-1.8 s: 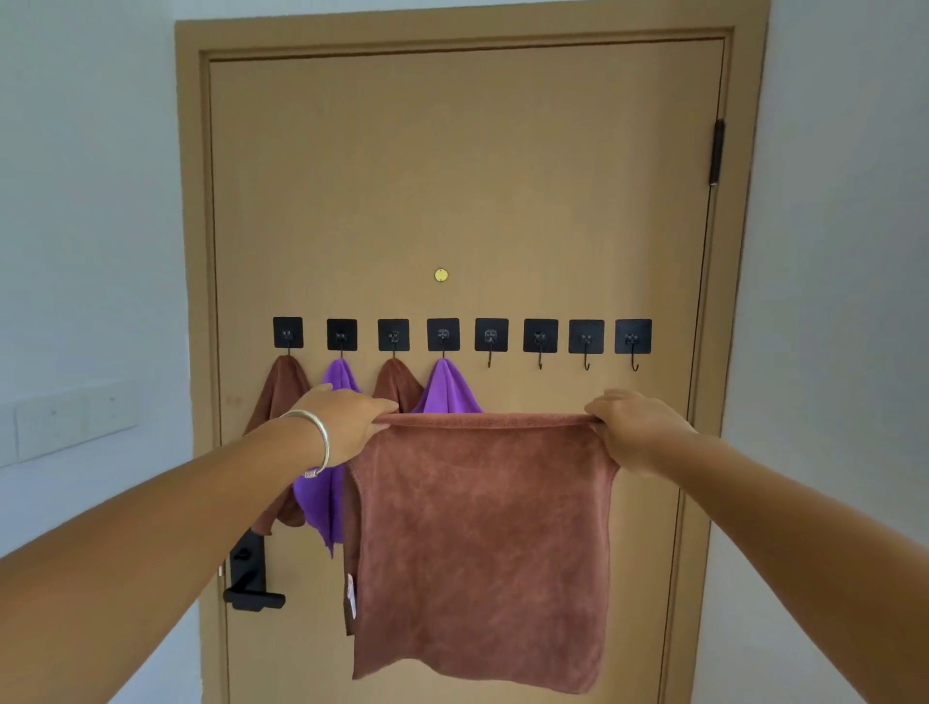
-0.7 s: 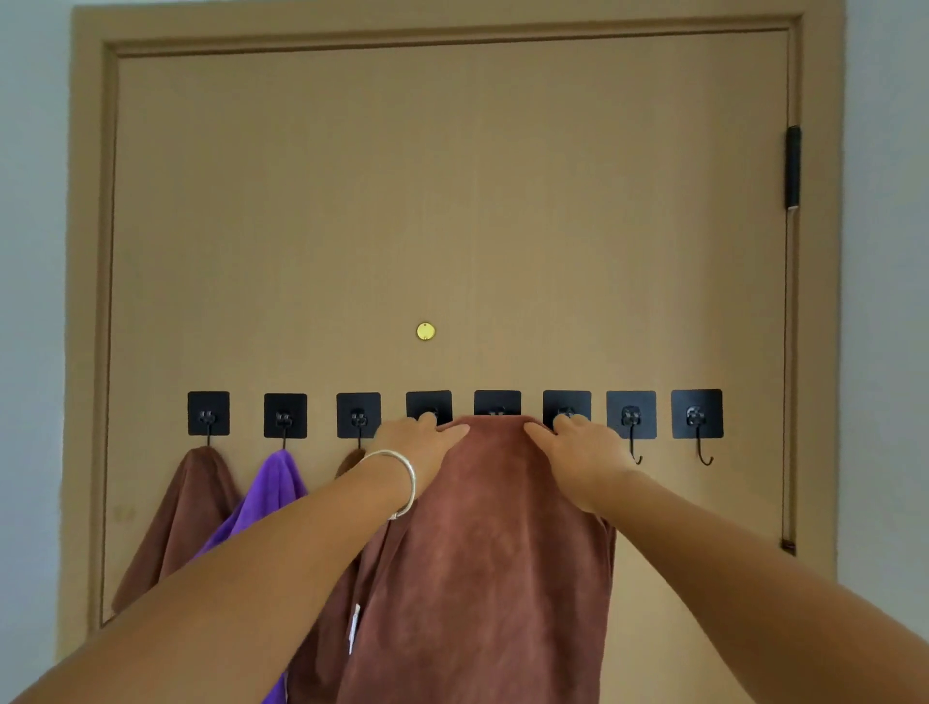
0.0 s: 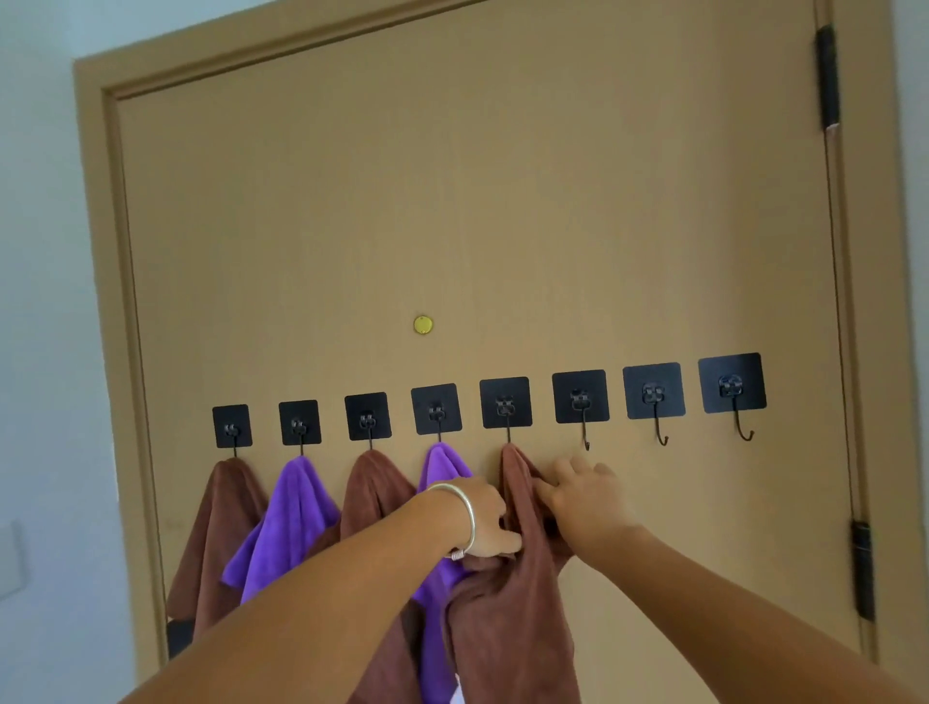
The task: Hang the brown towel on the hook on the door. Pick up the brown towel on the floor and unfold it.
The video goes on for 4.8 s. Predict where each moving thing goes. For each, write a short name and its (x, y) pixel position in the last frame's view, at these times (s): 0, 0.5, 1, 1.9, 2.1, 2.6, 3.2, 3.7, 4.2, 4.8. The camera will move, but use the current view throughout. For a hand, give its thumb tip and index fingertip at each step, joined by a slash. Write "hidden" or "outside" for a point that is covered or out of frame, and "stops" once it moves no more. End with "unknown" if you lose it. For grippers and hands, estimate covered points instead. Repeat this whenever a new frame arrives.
brown towel: (515, 602) (525, 583) (517, 598) hidden hidden hidden hidden hidden hidden hidden
left hand: (520, 538)/(486, 526) (480, 464)/(480, 463) (619, 481)/(626, 410) unknown
right hand: (555, 510)/(535, 474) (577, 510)/(567, 499) (762, 482)/(777, 445) unknown

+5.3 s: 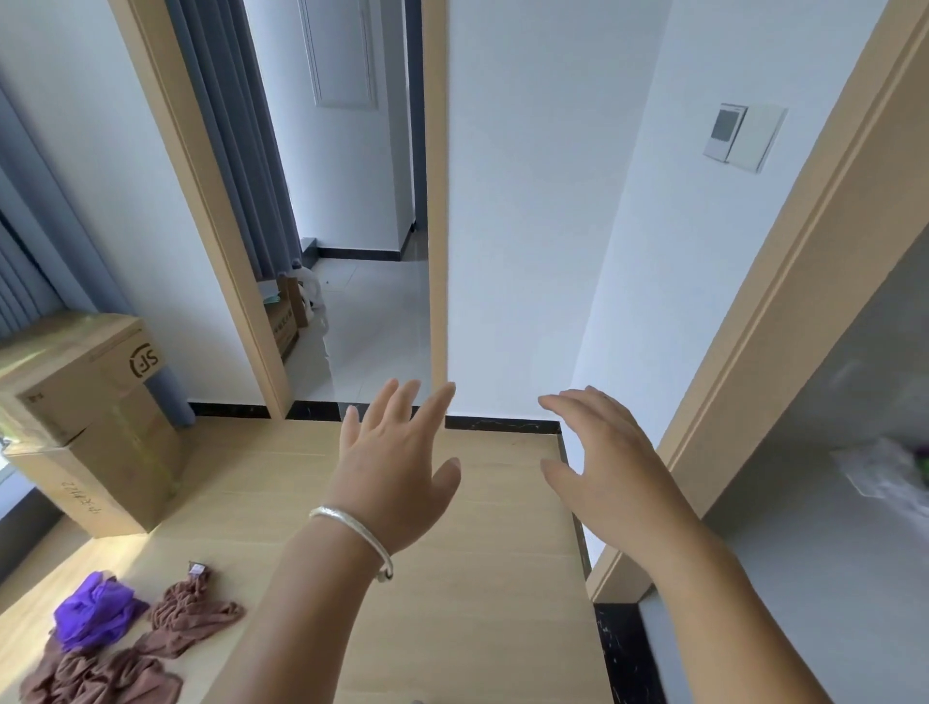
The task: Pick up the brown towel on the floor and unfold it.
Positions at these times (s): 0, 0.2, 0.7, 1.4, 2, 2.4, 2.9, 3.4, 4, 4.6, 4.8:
brown towel: (189, 613) (189, 613) (189, 613) (189, 613) (189, 613) (189, 613) (189, 613) (189, 613) (189, 613) (173, 594) (144, 586)
left hand: (459, 446)/(449, 371) (431, 355)/(424, 300) (401, 294)/(391, 258) (328, 250)/(302, 223) (153, 290)/(110, 274) (90, 343)/(37, 343) (112, 430)/(65, 450) (183, 517)/(152, 532) (204, 575)/(189, 577) (182, 593)/(179, 602) (127, 613)/(133, 623)
right hand: (551, 452)/(540, 391) (516, 357)/(506, 313) (470, 289)/(465, 261) (370, 238)/(353, 221) (206, 264)/(179, 250) (125, 317)/(93, 311) (129, 387)/(94, 397) (172, 483)/(136, 503) (198, 550)/(178, 570) (157, 562)/(157, 565) (93, 577)/(97, 579)

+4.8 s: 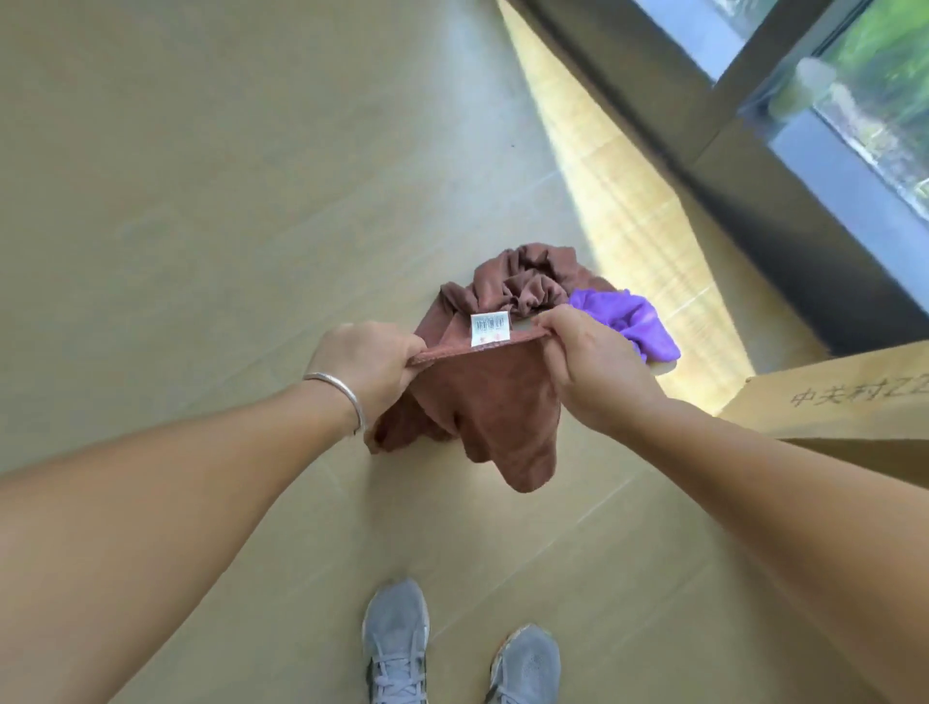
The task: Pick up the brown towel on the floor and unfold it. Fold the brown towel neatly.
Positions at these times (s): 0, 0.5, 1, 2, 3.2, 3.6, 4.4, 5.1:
brown towel: (486, 399) outside outside (171, 383) (183, 478) outside outside (257, 509)
left hand: (428, 354)/(418, 355) outside outside (278, 463)/(247, 442) (120, 625)/(100, 636) outside outside (125, 685)/(137, 677)

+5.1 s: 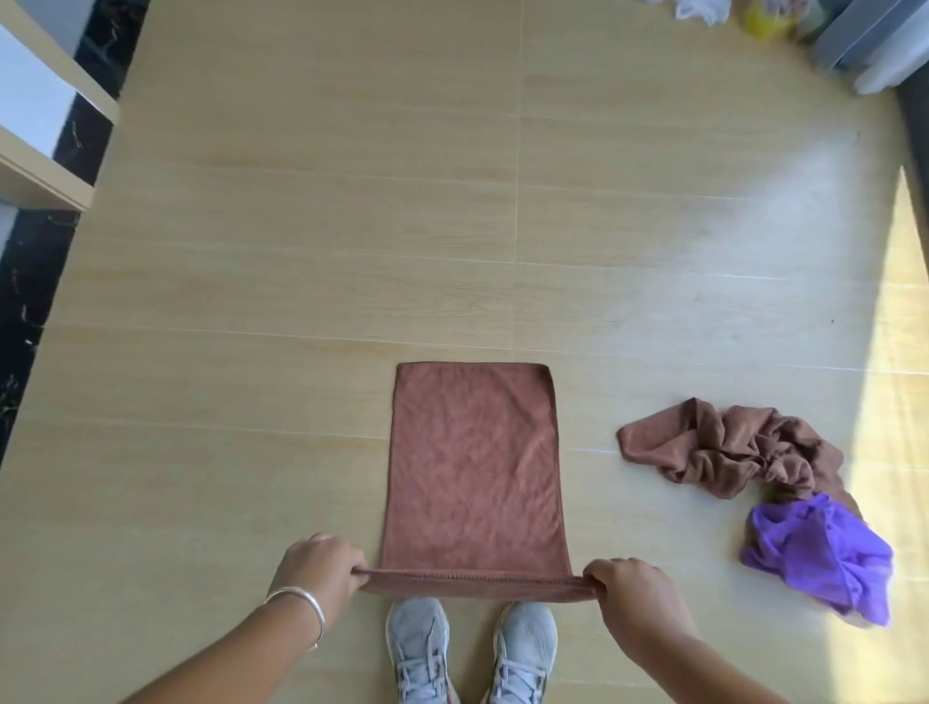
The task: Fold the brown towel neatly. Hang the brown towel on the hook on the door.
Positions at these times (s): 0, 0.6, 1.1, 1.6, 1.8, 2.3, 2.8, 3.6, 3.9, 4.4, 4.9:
brown towel: (475, 486) (476, 449) (476, 449) (474, 452) (471, 455) (488, 383) hidden hidden hidden hidden hidden
left hand: (368, 568)/(367, 563) (384, 371)/(380, 348) (428, 556)/(428, 500) (392, 536)/(413, 513) (377, 515)/(399, 498) (319, 334)/(344, 336) unknown
right hand: (604, 583)/(591, 579) (559, 370)/(566, 355) (526, 551)/(525, 494) (539, 530)/(529, 501) (550, 517)/(534, 493) (664, 339)/(623, 344) unknown

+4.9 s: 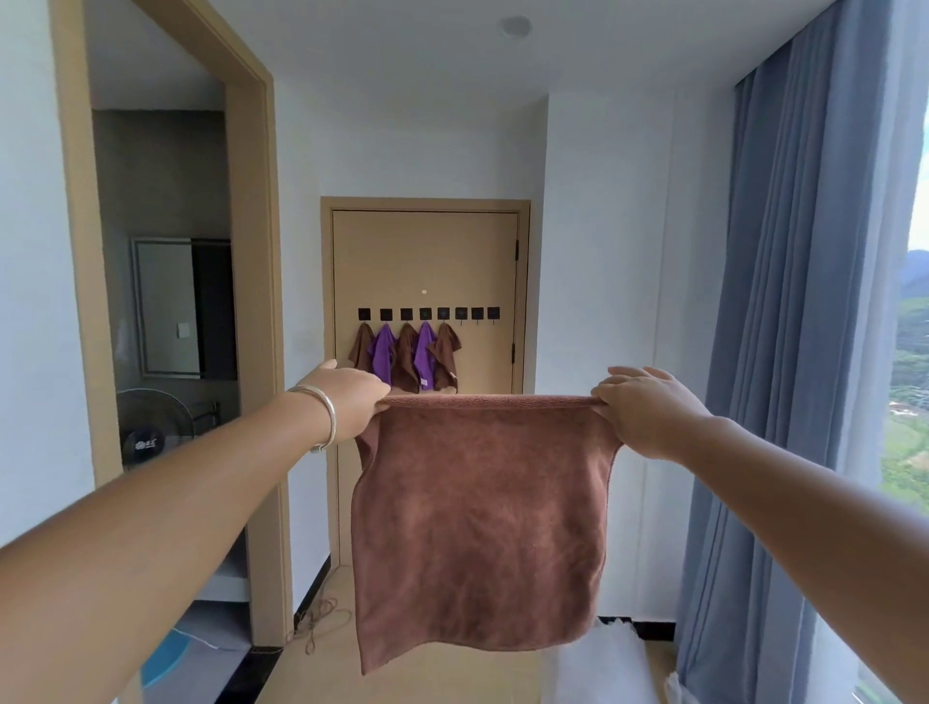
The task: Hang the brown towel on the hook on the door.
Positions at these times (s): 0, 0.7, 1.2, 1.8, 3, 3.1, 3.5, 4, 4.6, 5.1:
brown towel: (482, 523) (443, 482) (478, 429) (463, 399) (460, 366) (461, 363) (459, 357) (455, 346) (460, 349) (463, 349)
left hand: (370, 390)/(371, 411) (375, 381)/(364, 394) (426, 360)/(416, 370) (423, 345)/(417, 353) (433, 336)/(430, 340) (433, 336)/(431, 340) (433, 329)/(445, 325) (447, 324)/(446, 323) (453, 337)/(455, 335) (452, 345)/(448, 342)
right hand: (598, 400)/(590, 408) (518, 384)/(521, 393) (534, 362)/(534, 370) (507, 343)/(508, 351) (491, 335)/(486, 337) (492, 336)/(484, 338) (490, 325)/(481, 327) (476, 323)/(467, 321) (465, 337)/(461, 328) (470, 340)/(467, 340)

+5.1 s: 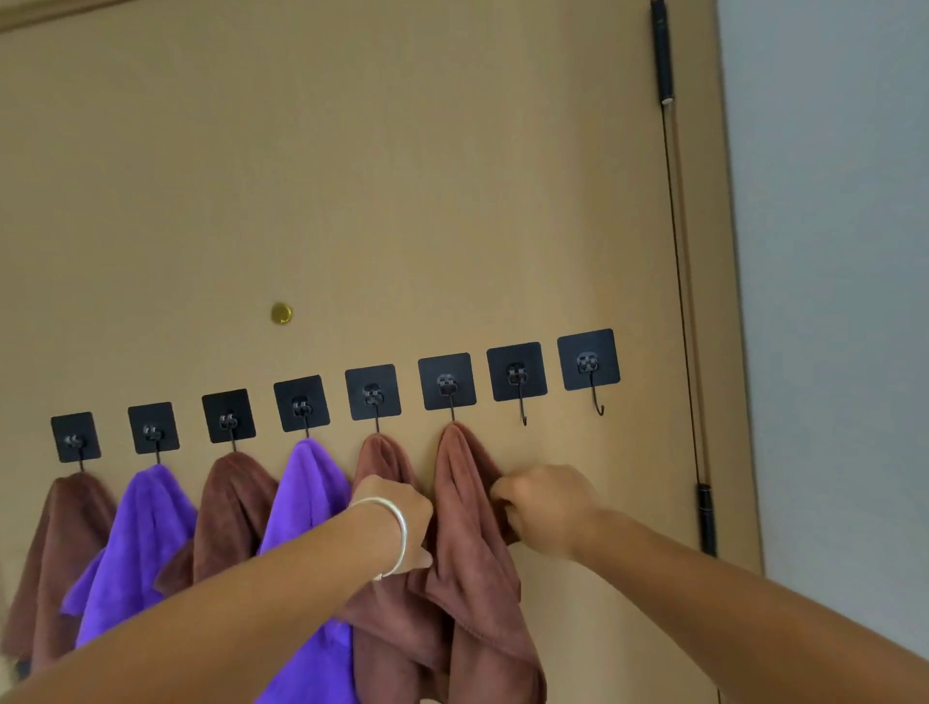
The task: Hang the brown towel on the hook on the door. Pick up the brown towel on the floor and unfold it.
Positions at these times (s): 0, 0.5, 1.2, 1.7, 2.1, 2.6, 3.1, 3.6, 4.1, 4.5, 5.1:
brown towel: (479, 573) (467, 547) (467, 547) hidden hidden hidden hidden hidden hidden hidden hidden
left hand: (429, 541)/(412, 518) (500, 400)/(502, 369) (708, 474)/(721, 382) unknown
right hand: (509, 504)/(495, 499) (613, 414)/(599, 411) (915, 511)/(906, 423) unknown

